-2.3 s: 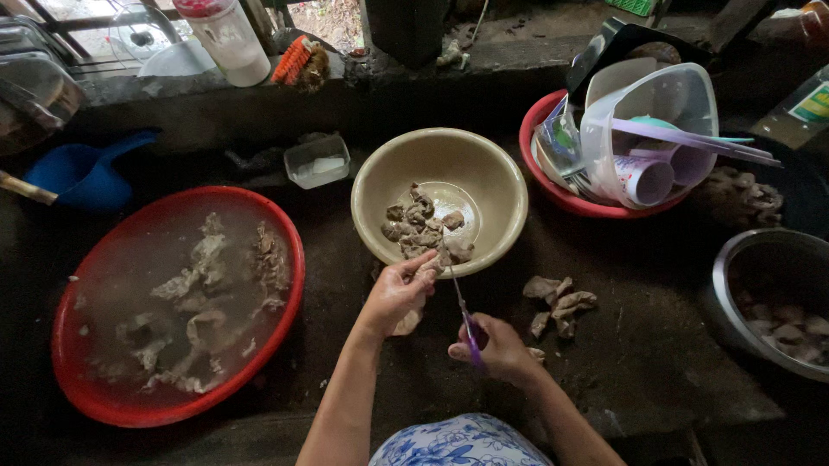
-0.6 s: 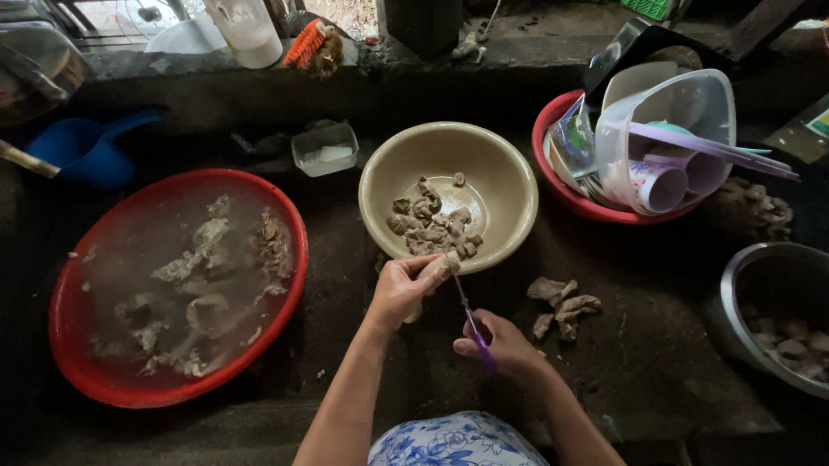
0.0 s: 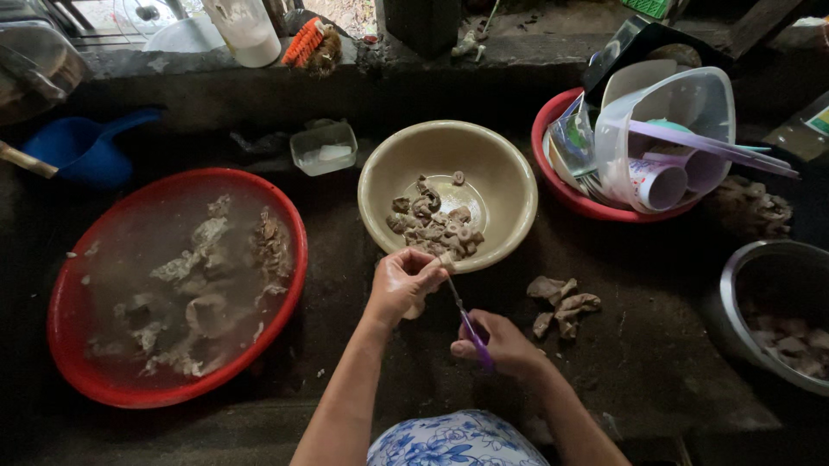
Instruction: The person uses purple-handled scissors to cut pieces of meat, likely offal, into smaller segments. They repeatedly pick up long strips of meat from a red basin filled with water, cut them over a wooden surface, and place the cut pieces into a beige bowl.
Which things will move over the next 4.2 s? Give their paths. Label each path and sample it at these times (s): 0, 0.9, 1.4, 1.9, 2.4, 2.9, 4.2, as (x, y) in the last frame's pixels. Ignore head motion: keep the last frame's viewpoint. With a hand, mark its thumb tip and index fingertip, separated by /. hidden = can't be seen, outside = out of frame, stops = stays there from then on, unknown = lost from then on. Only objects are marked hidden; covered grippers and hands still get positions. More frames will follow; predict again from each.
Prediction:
short strip of offal: (426, 278) (435, 271) (432, 276) (427, 268) (430, 273) (430, 267) (434, 260)

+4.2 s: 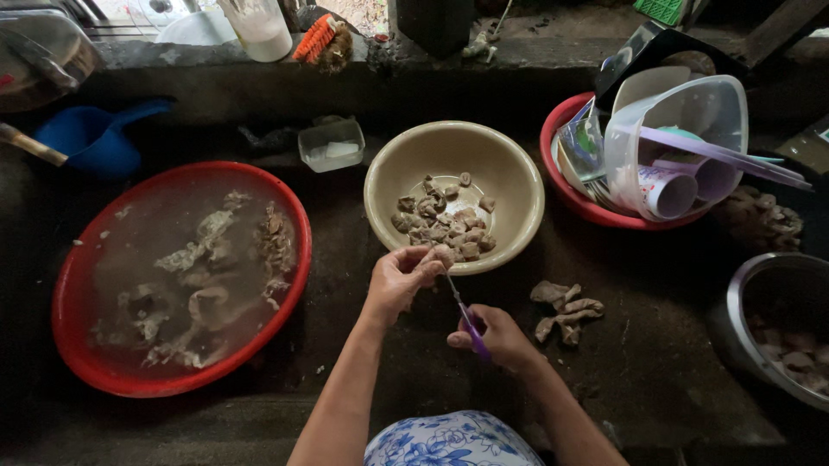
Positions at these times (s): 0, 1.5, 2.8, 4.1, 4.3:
purple-handled scissors: (465, 312) (455, 311) (552, 327) (578, 370) (583, 377)
long thin strip of intestine: hidden hidden (239, 278) (477, 334) (478, 331)
left hand: (439, 265)/(433, 253) (441, 252)/(438, 242) (254, 278)/(257, 280) (473, 328)/(479, 319) (483, 326)/(493, 310)
right hand: (449, 340)/(467, 333) (439, 330)/(448, 333) (533, 345)/(523, 362) (555, 388)/(548, 399) (555, 397)/(553, 403)

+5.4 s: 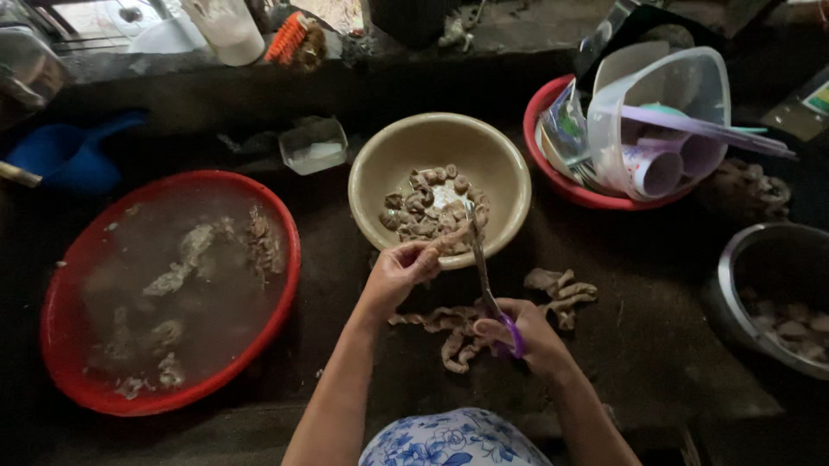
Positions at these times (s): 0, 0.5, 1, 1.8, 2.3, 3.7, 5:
purple-handled scissors: (488, 296) (459, 296) (457, 305) (463, 293) (445, 306) (484, 309) (526, 385)
long thin strip of intestine: (443, 315) (436, 313) (431, 312) (432, 315) (426, 314) (443, 335) (507, 313)
left hand: (435, 249)/(442, 249) (441, 247)/(444, 251) (422, 244)/(430, 243) (421, 259)/(427, 261) (423, 255)/(424, 253) (442, 237)/(415, 219) (235, 318)/(234, 318)
right hand: (474, 323)/(480, 326) (453, 331)/(453, 328) (456, 331)/(443, 331) (452, 321)/(459, 325) (438, 331)/(440, 331) (469, 322)/(475, 329) (513, 393)/(514, 393)

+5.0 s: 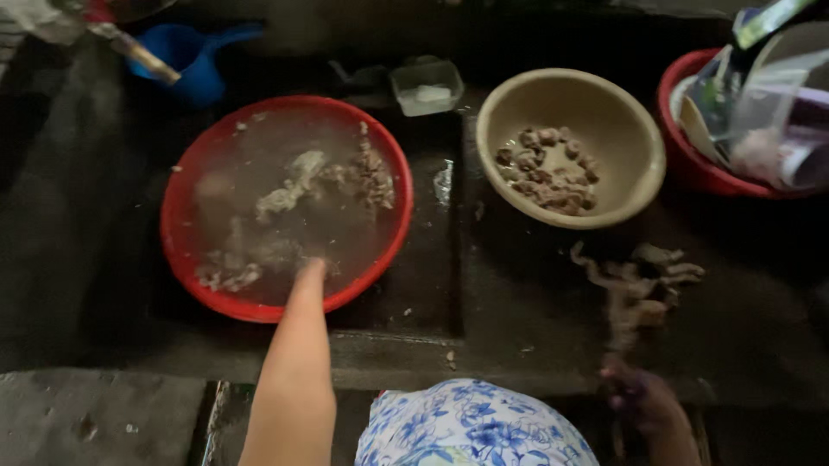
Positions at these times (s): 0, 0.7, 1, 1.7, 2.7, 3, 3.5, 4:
purple-handled scissors: (620, 360) (643, 363) (649, 360) (614, 342) (684, 389) (636, 411) (609, 386) (598, 381)
long thin strip of intestine: (624, 287) (654, 317) stops
large wrinkled piece of offal: hidden (250, 238) (261, 223) (315, 228) (542, 301) (559, 269) (608, 285) (597, 288)
left hand: (332, 244)/(330, 245) (311, 232)/(300, 231) (279, 229)/(262, 228) (308, 227)/(295, 238) (529, 277)/(525, 275) (549, 250)/(546, 243) (611, 274)/(599, 258) (581, 275)/(580, 270)
right hand: (605, 365)/(605, 365) (644, 354)/(630, 373) (640, 363)/(636, 357) (622, 349)/(588, 354) (746, 399)/(659, 399) (683, 415)/(622, 445) (654, 402)/(580, 409) (609, 402)/(579, 402)

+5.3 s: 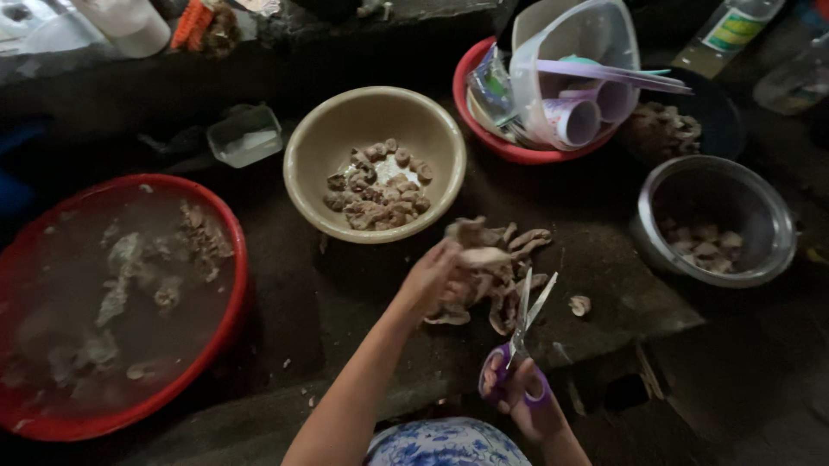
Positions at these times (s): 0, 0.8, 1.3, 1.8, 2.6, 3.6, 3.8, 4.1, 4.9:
purple-handled scissors: (517, 344) (478, 366) (443, 368) (462, 356) (494, 356) (500, 332) (504, 330) (507, 340) (462, 338)
large wrinkled piece of offal: (449, 303) (396, 298) (393, 289) (416, 283) (453, 277) (489, 246) (486, 269) (494, 286) (432, 257)
pale cup-shaped flap of offal: (479, 251) (528, 316) stops
left hand: (452, 250)/(458, 251) (400, 289)/(378, 275) (384, 278)/(386, 268) (409, 278)/(407, 262) (449, 271)/(446, 252) (480, 235)/(476, 227) (479, 258)/(479, 257) (483, 266)/(480, 270) (424, 252)/(431, 238)
right hand: (531, 357)/(498, 367) (462, 394)/(465, 390) (437, 398)/(439, 399) (451, 392)/(456, 378) (480, 392)/(497, 383) (514, 362)/(477, 350) (502, 346)/(476, 332) (531, 310)/(487, 326) (449, 365)/(459, 358)

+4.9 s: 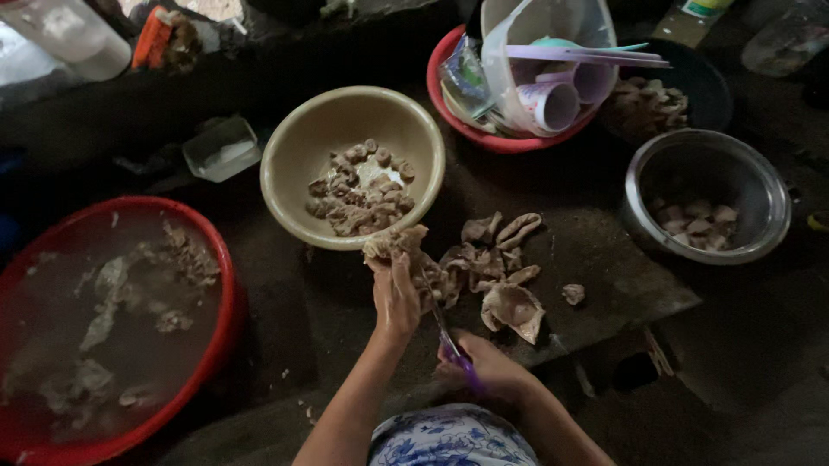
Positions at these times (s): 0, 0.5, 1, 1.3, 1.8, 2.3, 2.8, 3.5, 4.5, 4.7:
purple-handled scissors: (447, 339) (439, 349) (446, 353) (441, 349) (427, 338) (414, 336) (394, 291) (393, 284) stops
large wrinkled piece of offal: (408, 261) (392, 265) (420, 282) (421, 286) (405, 297) (360, 296) (342, 268) (336, 237) (341, 244) (349, 250)
left hand: (401, 257)/(408, 242) (383, 254)/(402, 246) (429, 293)/(424, 285) (429, 303)/(414, 284) (419, 304)/(396, 303) (358, 283)/(366, 274) (342, 268)/(346, 252) (332, 244)/(340, 238) (329, 247)/(340, 237) (339, 250)/(346, 237)
right hand: (434, 368)/(446, 360) (429, 381)/(445, 376) (421, 353)/(428, 360) (423, 365)/(434, 364) (415, 357)/(419, 361) (400, 366)/(413, 350) (386, 332)/(413, 312) (379, 319)/(396, 303) (385, 322)/(397, 302) (387, 324)/(400, 304)

